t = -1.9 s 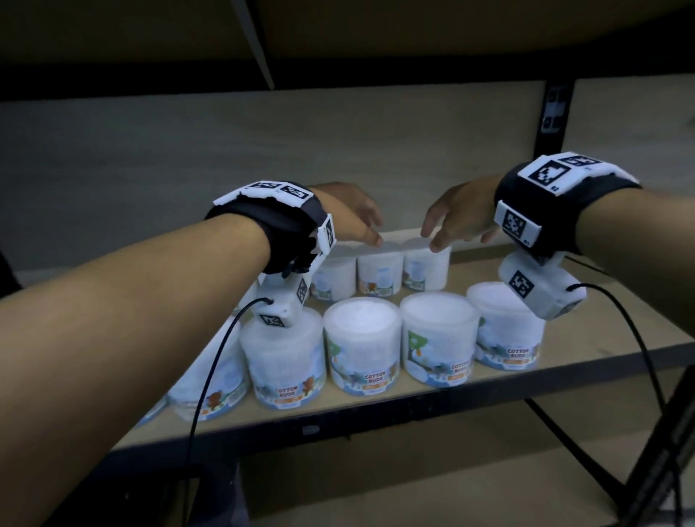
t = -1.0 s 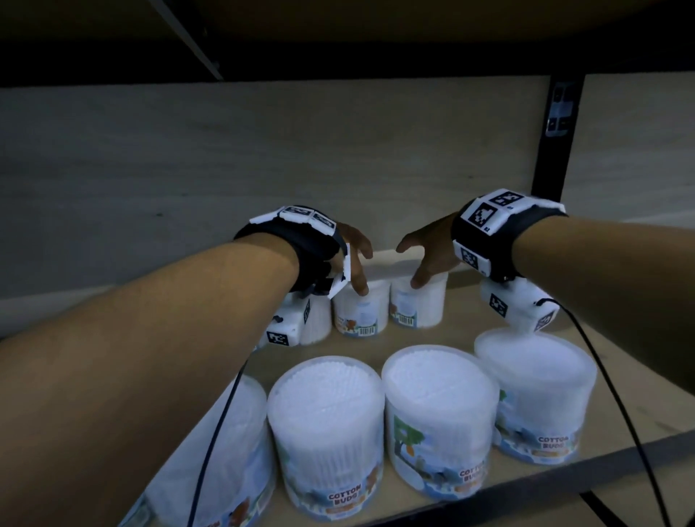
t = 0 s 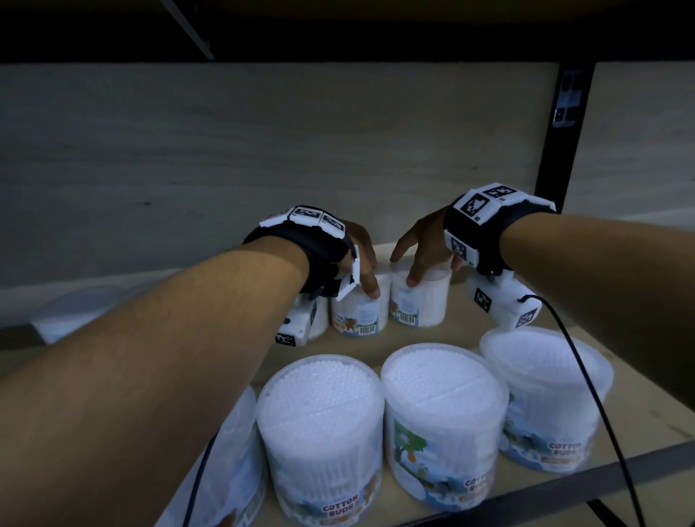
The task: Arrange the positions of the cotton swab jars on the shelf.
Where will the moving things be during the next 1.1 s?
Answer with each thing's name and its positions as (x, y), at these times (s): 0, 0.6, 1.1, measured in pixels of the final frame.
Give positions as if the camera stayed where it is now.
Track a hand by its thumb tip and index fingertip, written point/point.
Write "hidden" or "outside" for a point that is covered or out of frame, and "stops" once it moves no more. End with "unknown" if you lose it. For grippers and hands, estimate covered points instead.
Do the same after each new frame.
clear cotton swab jar: (420, 296) (433, 307) (440, 311)
clear cotton swab jar: (361, 304) (366, 318) (370, 322)
left hand: (380, 291)/(363, 275) (397, 304)/(365, 291) (395, 306)/(377, 274)
right hand: (410, 276)/(395, 250) (422, 289)/(401, 261) (428, 296)/(410, 264)

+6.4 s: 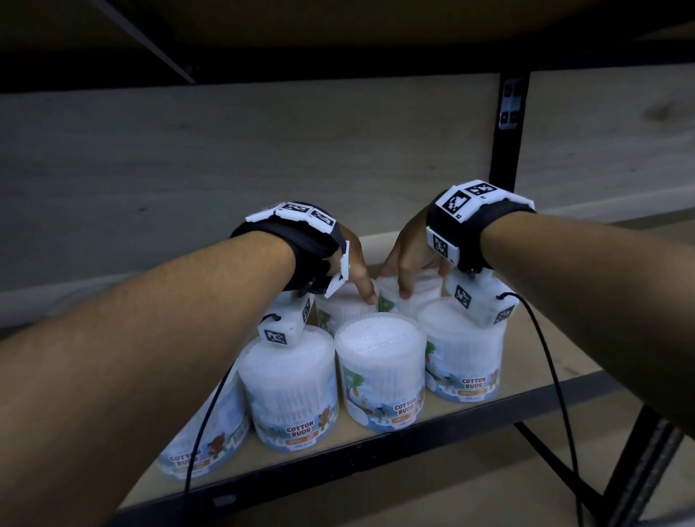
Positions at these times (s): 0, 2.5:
left hand: (377, 301)/(356, 292) (354, 286)/(336, 279)
right hand: (409, 289)/(387, 286) (392, 278)/(388, 262)

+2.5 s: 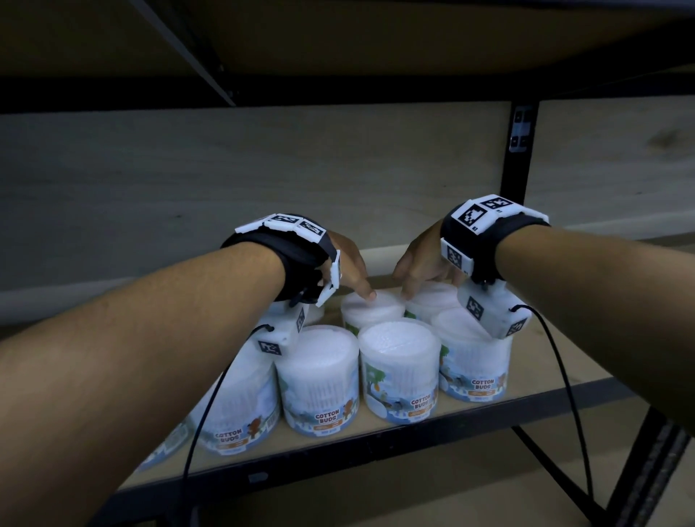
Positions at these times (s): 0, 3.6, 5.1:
clear cotton swab jar: (370, 311) (342, 313) (342, 313)
left hand: (374, 293)/(356, 286) (262, 307)/(261, 290) (274, 306)/(243, 307)
right hand: (409, 286)/(405, 273) (285, 295)/(289, 278) (304, 309)/(281, 294)

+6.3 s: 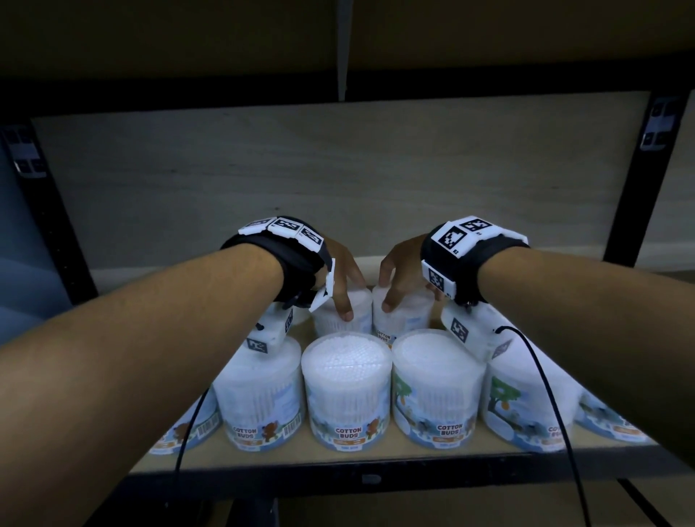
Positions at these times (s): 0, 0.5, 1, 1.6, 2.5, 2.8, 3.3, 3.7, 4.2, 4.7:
clear cotton swab jar: (403, 312) (400, 313) (400, 312) (406, 313) (414, 318) (414, 319) (415, 320) (414, 320) (400, 322) (400, 322)
left hand: (347, 313)/(358, 300) (347, 318)/(362, 303) (350, 309)/(360, 296) (356, 318)/(361, 305) (363, 318)/(366, 302) (365, 320)/(366, 302) (370, 330)/(368, 309) (363, 322)/(365, 306) (298, 289)/(297, 270) (231, 276)/(239, 250)
right hand: (385, 305)/(387, 286) (408, 309)/(380, 290) (388, 303)/(375, 281) (410, 315)/(380, 289) (408, 318)/(384, 297) (407, 315)/(384, 296) (408, 317)/(384, 296) (405, 313)/(384, 296) (341, 295)/(335, 282) (292, 277)/(295, 257)

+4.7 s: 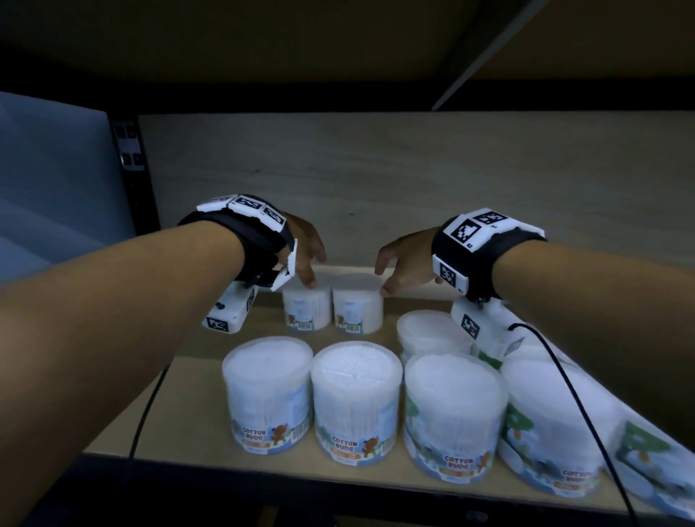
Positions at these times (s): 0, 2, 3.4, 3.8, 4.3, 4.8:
clear cotton swab jar: (357, 304) (359, 313) (357, 319) stops
clear cotton swab jar: (307, 304) (305, 311) (299, 318) stops
left hand: (316, 279)/(320, 253) (315, 296)/(316, 280) (315, 308)/(300, 293) (329, 314)/(296, 307) (327, 310)/(298, 307) (325, 309)/(293, 306)
right hand: (382, 286)/(380, 265) (346, 303)/(354, 284) (347, 311)/(348, 292) (354, 312)/(335, 289) (337, 307)/(333, 287) (346, 316)/(332, 294)

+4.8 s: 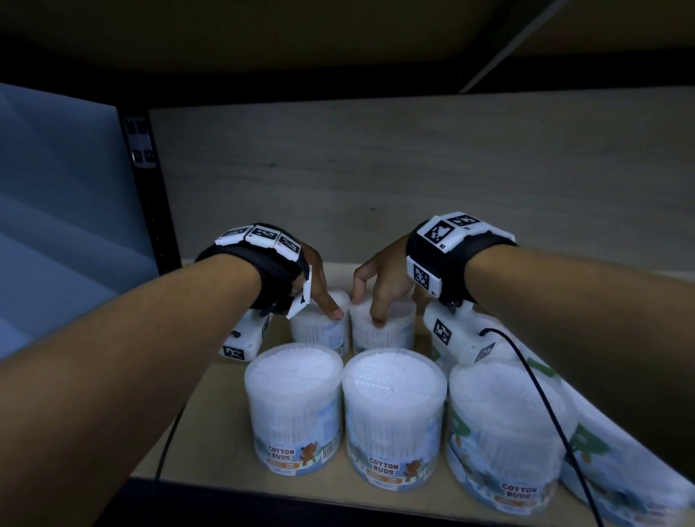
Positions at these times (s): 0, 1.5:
clear cotton swab jar: (382, 324) (395, 334)
left hand: (349, 311)/(314, 307) (346, 340)/(321, 322)
right hand: (374, 319)/(356, 295) (384, 332)/(364, 309)

